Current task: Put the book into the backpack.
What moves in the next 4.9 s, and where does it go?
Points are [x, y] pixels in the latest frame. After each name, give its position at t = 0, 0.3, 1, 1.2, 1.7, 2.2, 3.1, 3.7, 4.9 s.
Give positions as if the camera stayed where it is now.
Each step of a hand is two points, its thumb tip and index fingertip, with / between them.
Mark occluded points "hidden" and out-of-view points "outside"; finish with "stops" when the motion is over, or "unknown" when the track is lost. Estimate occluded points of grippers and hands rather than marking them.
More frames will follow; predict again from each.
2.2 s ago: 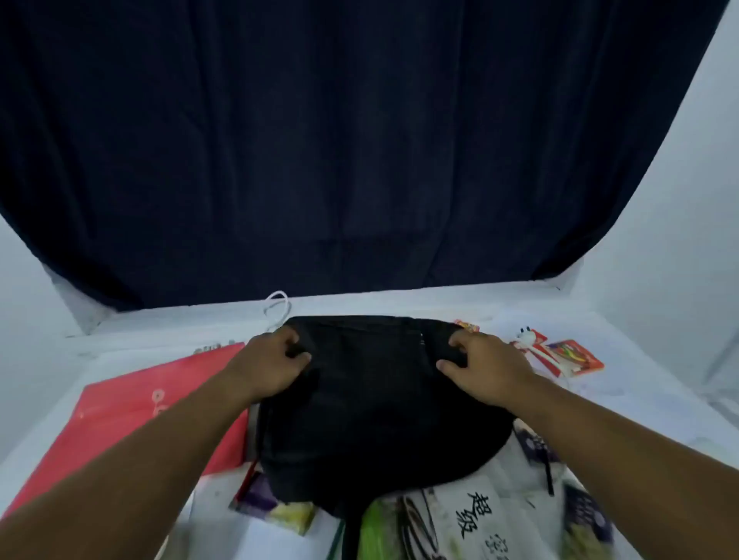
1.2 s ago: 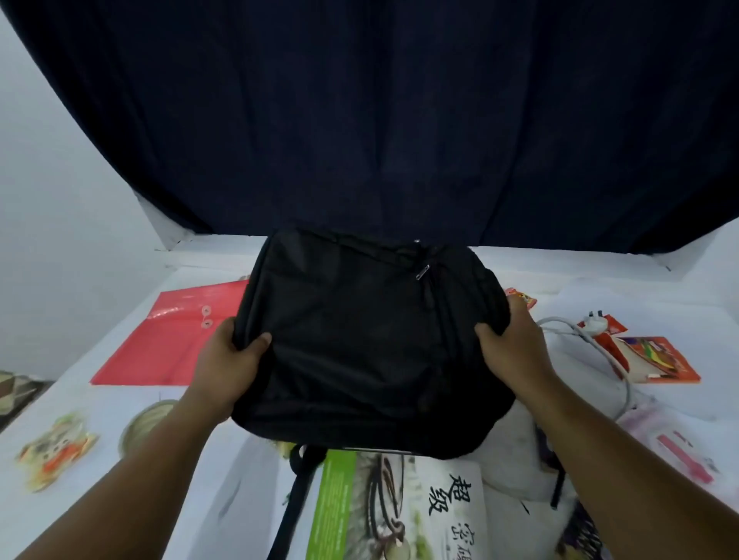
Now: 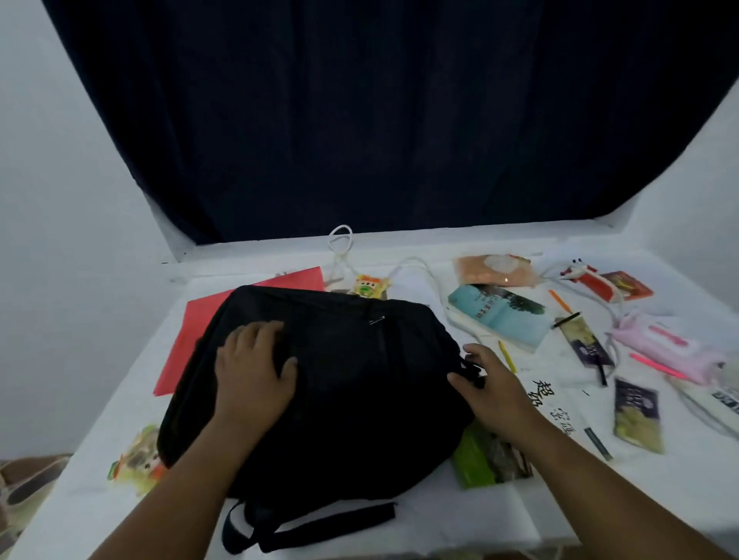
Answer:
black backpack: [318, 398] [305, 391] [331, 387] [336, 388] [342, 387] [351, 393] [342, 393] [311, 397] [293, 379]
green and white book: [531, 427] [531, 427] [518, 427] [519, 417] [556, 359] [549, 310] [478, 336] [375, 317] [296, 354]
left hand: [291, 364]/[277, 329] [439, 384]/[414, 359] [477, 409]/[430, 367] [471, 404]/[433, 368] [421, 376]/[429, 372] [380, 368]/[390, 368] [367, 365]/[335, 351] [265, 327]/[276, 328] [233, 313]/[256, 307]
right hand: [449, 375]/[459, 349] [508, 393]/[514, 370] [536, 419]/[549, 396] [538, 397]/[549, 376] [576, 337]/[577, 304] [584, 299]/[591, 278] [503, 320]/[506, 297] [401, 286]/[407, 261] [294, 370]/[298, 325]

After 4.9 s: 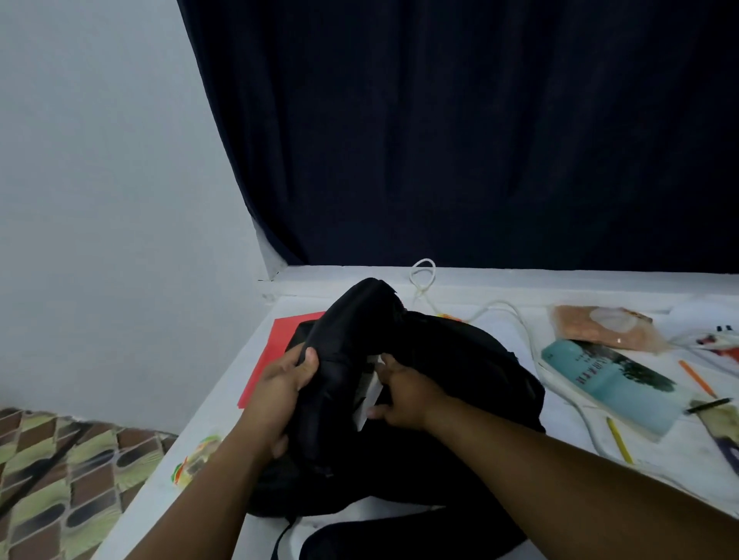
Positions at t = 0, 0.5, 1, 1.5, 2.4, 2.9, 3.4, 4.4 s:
black backpack: [369, 433] [387, 431] [450, 429] [450, 429] [450, 429] [450, 429] [390, 443] [385, 438]
teal book with tree cover: [615, 386] [615, 386] [615, 386] [608, 384] [634, 380] [590, 376] [496, 393] [373, 388]
left hand: [318, 349]/[340, 345] [431, 382]/[421, 374] [544, 452]/[519, 424] [545, 447]/[512, 424] [549, 446]/[515, 425] [509, 418]/[434, 357] [398, 404]/[356, 366] [339, 333]/[349, 332]
right hand: [367, 411]/[375, 361] [505, 388]/[499, 379] [658, 420]/[655, 395] [652, 403]/[679, 370] [681, 387]/[680, 361] [650, 367]/[647, 346] [545, 377]/[537, 356] [378, 379]/[383, 376]

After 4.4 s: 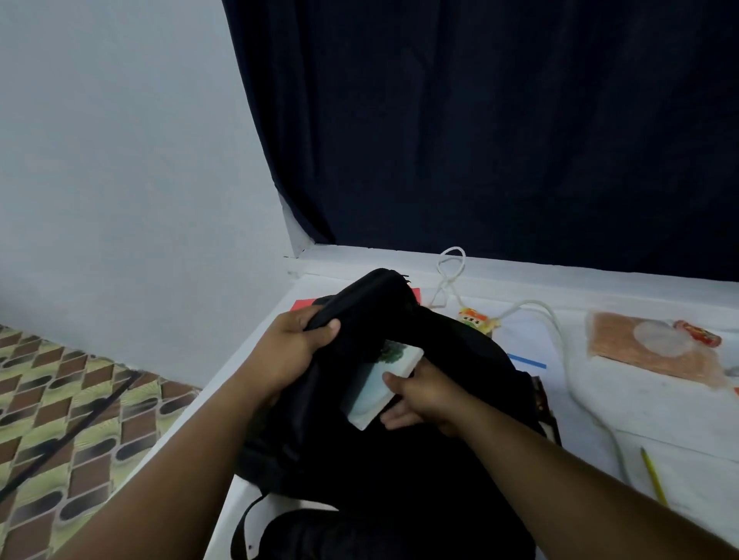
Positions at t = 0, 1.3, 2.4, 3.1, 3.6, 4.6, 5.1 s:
black backpack: [369, 445] [372, 410] [368, 427] [364, 423] [365, 418] [369, 425] [368, 434]
gray book: [472, 337] [472, 337] [458, 336] [495, 342] [510, 292] [409, 358] [380, 379]
left hand: [339, 323]/[351, 323] [396, 371]/[379, 365] [396, 351]/[381, 357] [396, 348]/[382, 357] [420, 371]/[391, 364] [351, 305]/[351, 309] [340, 311]/[343, 312]
right hand: [382, 374]/[389, 371] [506, 338]/[496, 334] [457, 341]/[467, 317] [487, 333]/[486, 320] [528, 269]/[521, 254] [445, 334]/[450, 331] [394, 393]/[397, 357]

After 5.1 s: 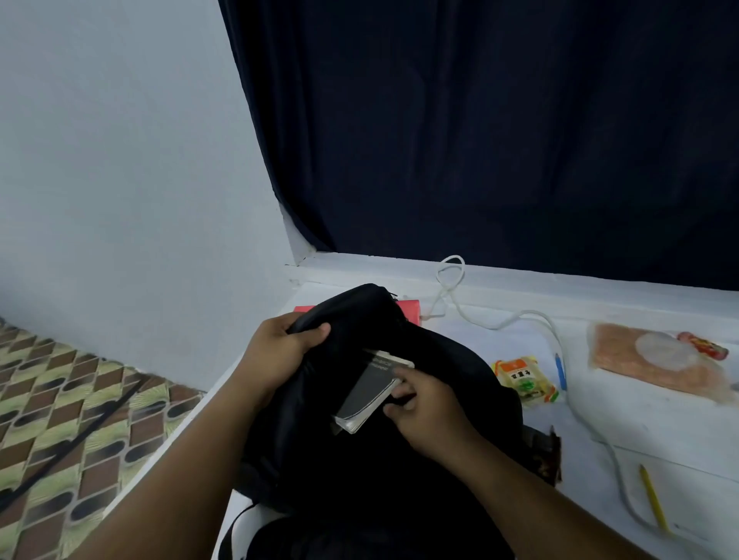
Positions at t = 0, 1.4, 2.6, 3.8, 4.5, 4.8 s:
black backpack: [364, 445] [379, 415] [379, 415] [379, 415] [379, 415] [327, 425]
white book with black title strip: hidden outside outside hidden outside [656, 471]
left hand: [331, 326]/[334, 326] [693, 556]/[686, 535] outside outside [574, 463]/[583, 484] [498, 463]/[467, 411]
right hand: [386, 407]/[390, 369] outside outside outside outside [701, 459]/[697, 426]

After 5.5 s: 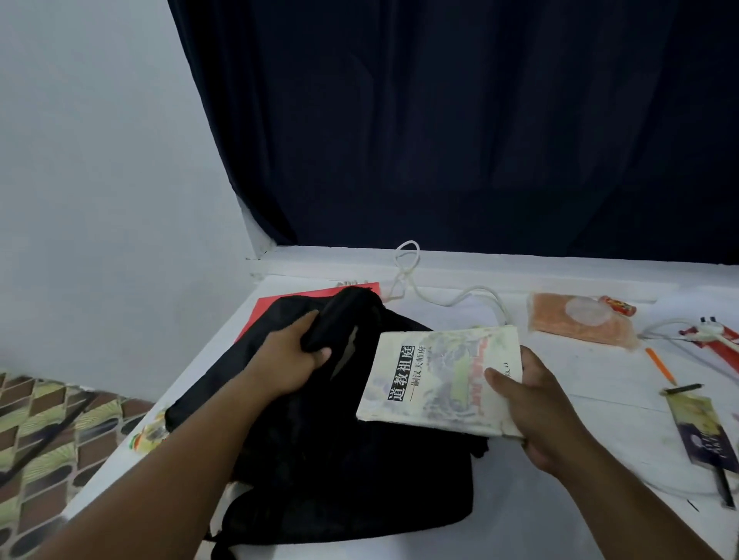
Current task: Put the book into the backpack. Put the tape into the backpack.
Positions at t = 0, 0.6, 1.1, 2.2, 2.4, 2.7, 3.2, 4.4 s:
black backpack: [323, 421] [342, 409] [344, 402] [333, 421] [324, 425] [316, 407] [286, 376] [278, 417]
white book with black title strip: [441, 379] [363, 341] [332, 341] hidden hidden hidden hidden hidden
roll of clear tape: hidden hidden hidden hidden hidden hidden [291, 440] [458, 507]
left hand: [326, 351]/[315, 308] [299, 315]/[307, 285] [300, 319]/[314, 286] [266, 462]/[274, 429] [271, 511]/[268, 437] [250, 474]/[254, 428] [249, 390]/[237, 387] [339, 465]/[349, 431]
right hand: [487, 371]/[485, 348] [384, 327]/[383, 323] [330, 343]/[338, 341] [409, 420]/[394, 413] [388, 465]/[371, 461] [345, 480]/[331, 476] [288, 473]/[299, 432] outside/[473, 536]

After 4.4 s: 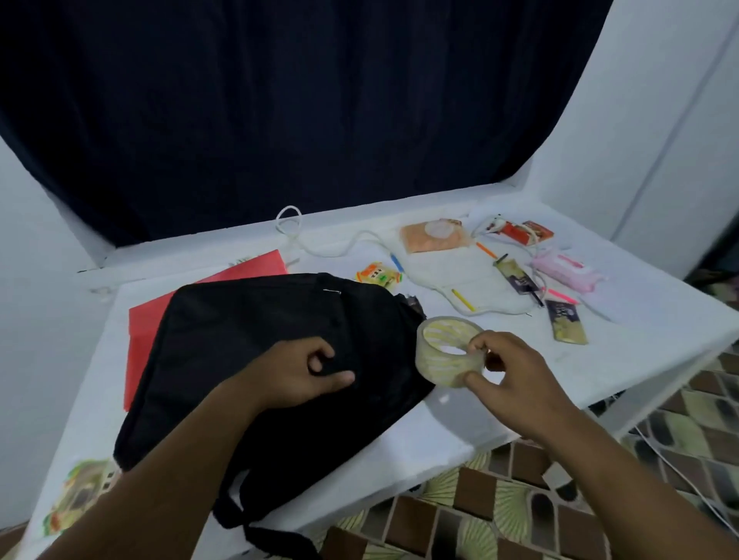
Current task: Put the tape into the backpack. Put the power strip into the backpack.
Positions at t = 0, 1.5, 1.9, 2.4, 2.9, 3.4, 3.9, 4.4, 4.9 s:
black backpack: [271, 375] [308, 368] [311, 368] [332, 341] [331, 347] [327, 346] [312, 367] [302, 341] [302, 341]
roll of clear tape: [449, 351] [376, 315] [359, 320] [305, 374] [276, 393] hidden hidden hidden hidden
left hand: [353, 377]/[336, 360] [309, 365]/[258, 341] [286, 349]/[259, 328] [273, 315]/[256, 289] [258, 332]/[245, 306] [261, 333]/[252, 307] [345, 333]/[300, 323] [377, 294]/[382, 317] [285, 244]/[292, 244]
right hand: [466, 379]/[468, 357] [396, 329]/[397, 316] [377, 331]/[376, 319] [314, 377]/[296, 359] [315, 386]/[280, 396] [302, 402]/[285, 407] [366, 315]/[357, 317] [398, 286]/[391, 274] [328, 246]/[320, 236]

